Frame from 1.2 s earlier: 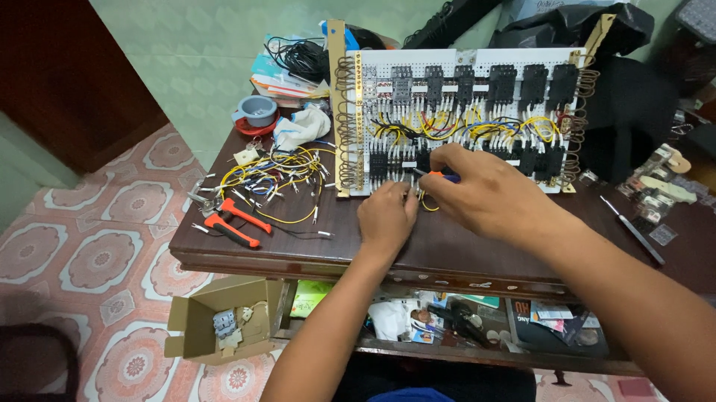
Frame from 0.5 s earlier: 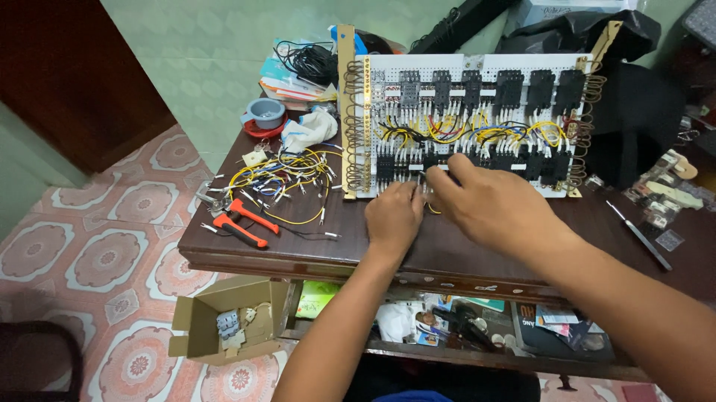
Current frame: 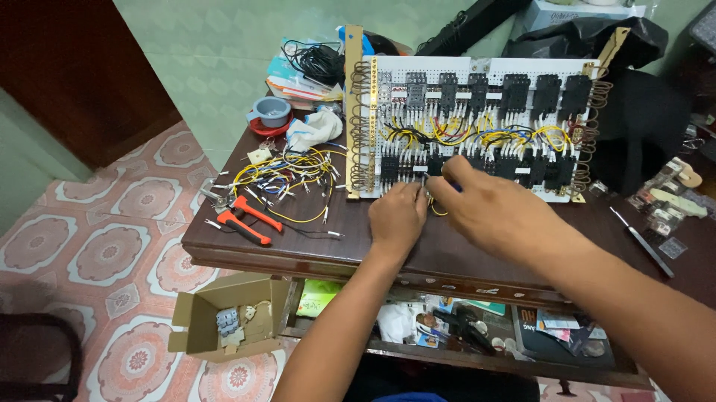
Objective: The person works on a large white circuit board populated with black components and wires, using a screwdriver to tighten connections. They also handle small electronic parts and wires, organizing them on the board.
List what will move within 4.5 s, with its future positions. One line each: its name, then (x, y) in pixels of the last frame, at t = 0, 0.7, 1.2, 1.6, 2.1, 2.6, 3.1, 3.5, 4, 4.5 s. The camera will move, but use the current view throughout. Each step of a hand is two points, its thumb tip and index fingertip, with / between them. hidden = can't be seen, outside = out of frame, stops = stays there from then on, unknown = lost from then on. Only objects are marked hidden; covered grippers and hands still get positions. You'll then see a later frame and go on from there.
orange and blue screwdriver: (443, 176) (438, 181) (437, 180) (441, 182) (444, 182) (439, 178) (466, 178) (522, 207) (526, 214) (528, 215)
right hand: (446, 205)/(447, 192) (443, 201)/(450, 194) (444, 197)/(451, 182) (443, 199)/(458, 186) (445, 202)/(468, 187) (445, 201)/(453, 186) (471, 186)/(487, 174) (550, 207)/(544, 207) (556, 216)/(547, 216) (558, 215)/(554, 217)

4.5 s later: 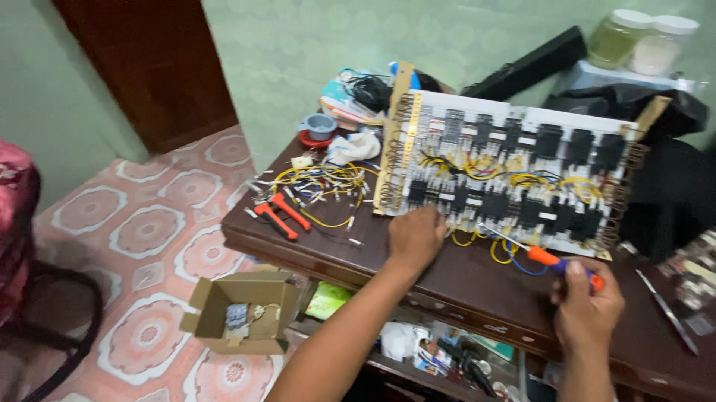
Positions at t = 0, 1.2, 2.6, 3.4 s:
orange and blue screwdriver: (545, 258) (547, 258) (579, 261) (569, 263)
left hand: (442, 221)/(431, 223) (326, 191)/(318, 185) (293, 160)/(289, 155) (319, 179)/(319, 168)
right hand: (575, 263)/(572, 265) (579, 264)/(576, 267) (619, 274)/(604, 279) (611, 274)/(595, 272)

